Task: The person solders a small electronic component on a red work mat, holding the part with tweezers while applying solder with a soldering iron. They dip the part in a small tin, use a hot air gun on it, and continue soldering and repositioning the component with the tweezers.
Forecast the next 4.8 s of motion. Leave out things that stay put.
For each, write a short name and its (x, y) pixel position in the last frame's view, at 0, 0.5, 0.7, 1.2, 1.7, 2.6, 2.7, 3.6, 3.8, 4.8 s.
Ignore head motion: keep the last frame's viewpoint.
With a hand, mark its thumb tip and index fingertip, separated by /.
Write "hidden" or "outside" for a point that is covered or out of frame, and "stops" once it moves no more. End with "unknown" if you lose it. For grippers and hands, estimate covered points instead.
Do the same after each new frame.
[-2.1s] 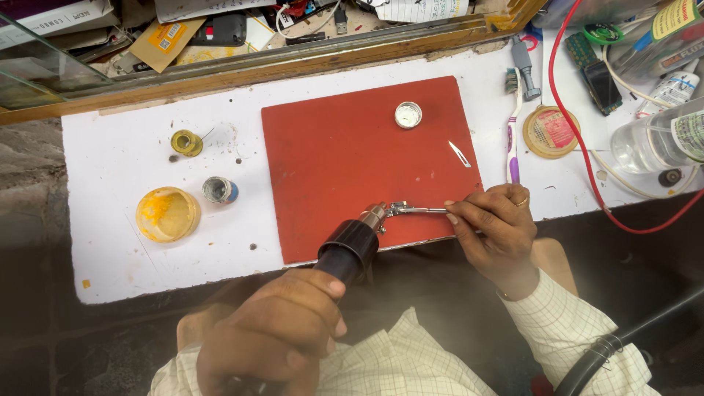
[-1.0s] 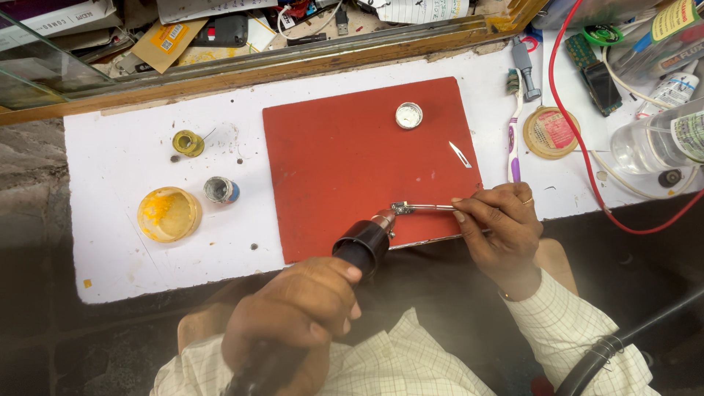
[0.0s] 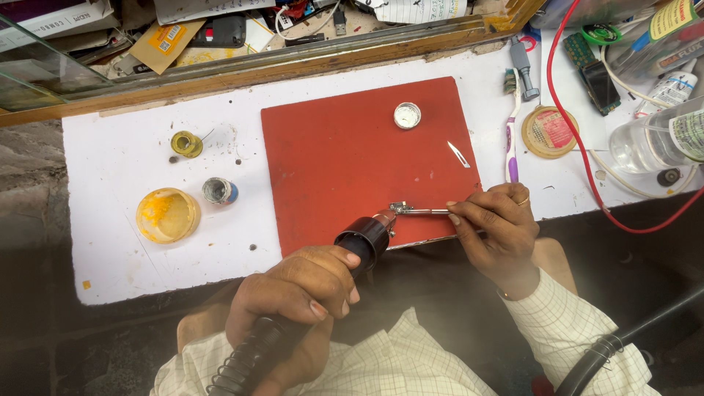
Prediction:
black hot air gun: (351, 256) (348, 253) (349, 252) (349, 254) (350, 258) (353, 264) (353, 264) (405, 262) (392, 289) hidden
metal tweezers: (435, 211) (433, 211) (433, 210) (433, 211) (434, 213) (437, 215) (437, 215) (513, 229) (556, 234) outside
small circuit board: (397, 209) (395, 208) (396, 208) (396, 209) (396, 211) (398, 214) (398, 214) (420, 201) stops
right hand: (452, 209)/(453, 204) (450, 209)/(451, 202) (450, 209)/(451, 203) (450, 210)/(451, 205) (452, 211)/(453, 205) (454, 214)/(456, 208) (454, 215)/(455, 208) (526, 228)/(537, 223) (566, 237)/(587, 232) outside

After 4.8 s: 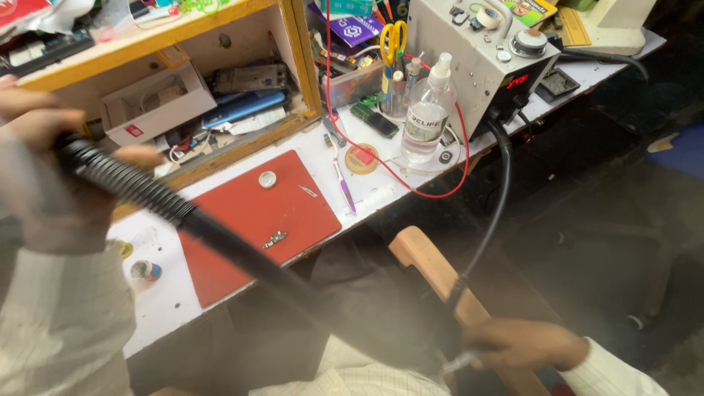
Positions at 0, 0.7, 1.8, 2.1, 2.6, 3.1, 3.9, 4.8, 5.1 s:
black hot air gun: (68, 148) (390, 168) (531, 29) (531, 31) hidden hidden hidden hidden hidden
metal tweezers: (460, 361) (547, 267) hidden hidden hidden hidden (306, 211) stops
left hand: (166, 161)/(93, 141) (464, 205)/(468, 192) (223, 306)/(180, 292) (228, 301)/(188, 287) (239, 294)/(206, 277) (258, 260)/(250, 252) (263, 244)/(257, 237) stops
right hand: (475, 367)/(468, 358) (493, 283)/(483, 239) (563, 69)/(557, 72) (550, 93)/(549, 94) unknown

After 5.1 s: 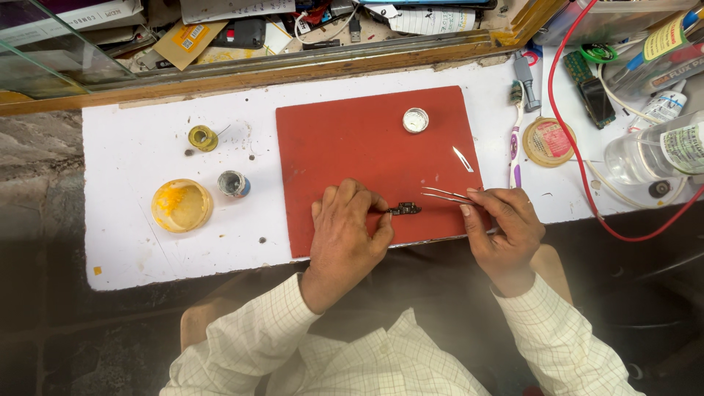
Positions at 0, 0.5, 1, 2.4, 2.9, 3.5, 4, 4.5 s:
metal tweezers: (455, 197) (447, 211) (441, 214) (439, 213) (439, 213) (468, 184) (495, 177) (493, 177)
right hand: (466, 204)/(473, 192) (465, 215)/(468, 207) (458, 217)/(460, 210) (456, 216)/(459, 209) (456, 216)/(458, 209) (479, 193)/(488, 182) (504, 185)/(513, 176) (502, 184)/(512, 176)

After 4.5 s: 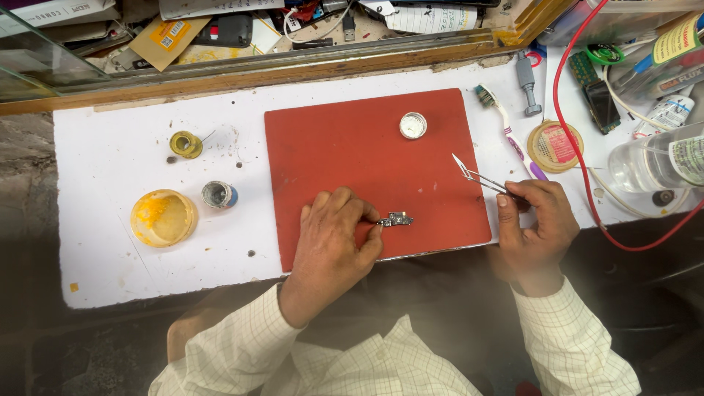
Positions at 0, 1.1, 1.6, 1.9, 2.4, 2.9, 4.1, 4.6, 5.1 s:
metal tweezers: (493, 185) (491, 186) (489, 186) (489, 186) (440, 220) (432, 227) stops
right hand: (502, 193)/(513, 184) (498, 193)/(507, 185) (497, 193)/(507, 185) (497, 192)/(507, 184) (459, 223)/(463, 215) (448, 228)/(451, 225) (445, 225)/(448, 225) (446, 225)/(448, 224) (450, 225)/(455, 223)

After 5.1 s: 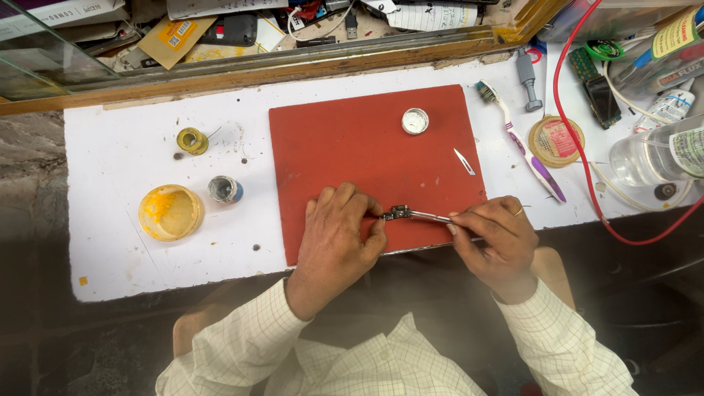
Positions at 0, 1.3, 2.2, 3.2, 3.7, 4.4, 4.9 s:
metal tweezers: (438, 218) (435, 219) (434, 220) (464, 197) (473, 196) (486, 208) (458, 240)
left hand: (379, 225)/(375, 216) (379, 224)/(375, 216) (378, 226)/(374, 218) (379, 227)/(374, 217) (371, 218)/(363, 202) (215, 224)/(108, 205) (258, 215)/(193, 189)
right hand: (453, 218)/(458, 216) (449, 221)/(453, 217) (449, 221)/(453, 218) (473, 203)/(477, 195) (480, 203)/(487, 198) (490, 223)/(497, 204) (467, 249)/(470, 235)

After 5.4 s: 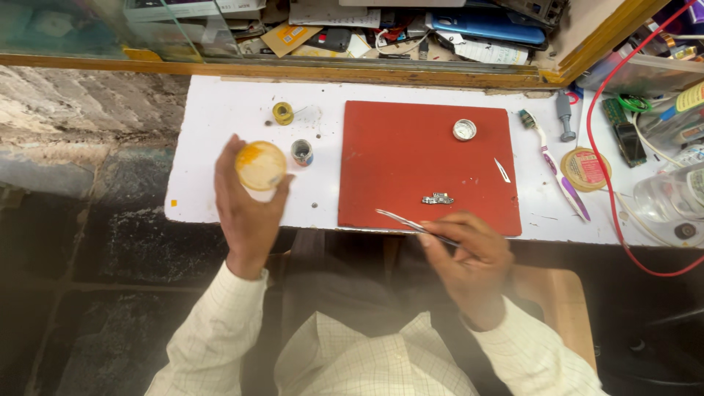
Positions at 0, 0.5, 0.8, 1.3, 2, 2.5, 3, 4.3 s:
metal tweezers: (414, 225) (335, 216) (396, 206) (466, 212) (463, 218) (463, 217) (470, 216) (405, 219)
round yellow flux tub: (261, 166) (318, 207) (290, 191) (229, 168) stops
small blue-labelled solder paste jar: (301, 152) (301, 152) (301, 152) (301, 152) (301, 152) (301, 152) (301, 152) (374, 196)
left hand: (292, 178)/(235, 136) (336, 219)/(303, 183) (316, 203)/(264, 167) (259, 173)/(201, 142) (426, 224)/(427, 198) (425, 224)/(426, 199) (424, 224)/(427, 196) (373, 198)/(375, 170)
right hand: (426, 236)/(429, 221) (348, 221)/(348, 212) (404, 220)/(409, 206) (472, 225)/(479, 216) (471, 228)/(477, 220) (470, 227)/(476, 219) (477, 229)/(485, 220) (419, 230)/(423, 223)

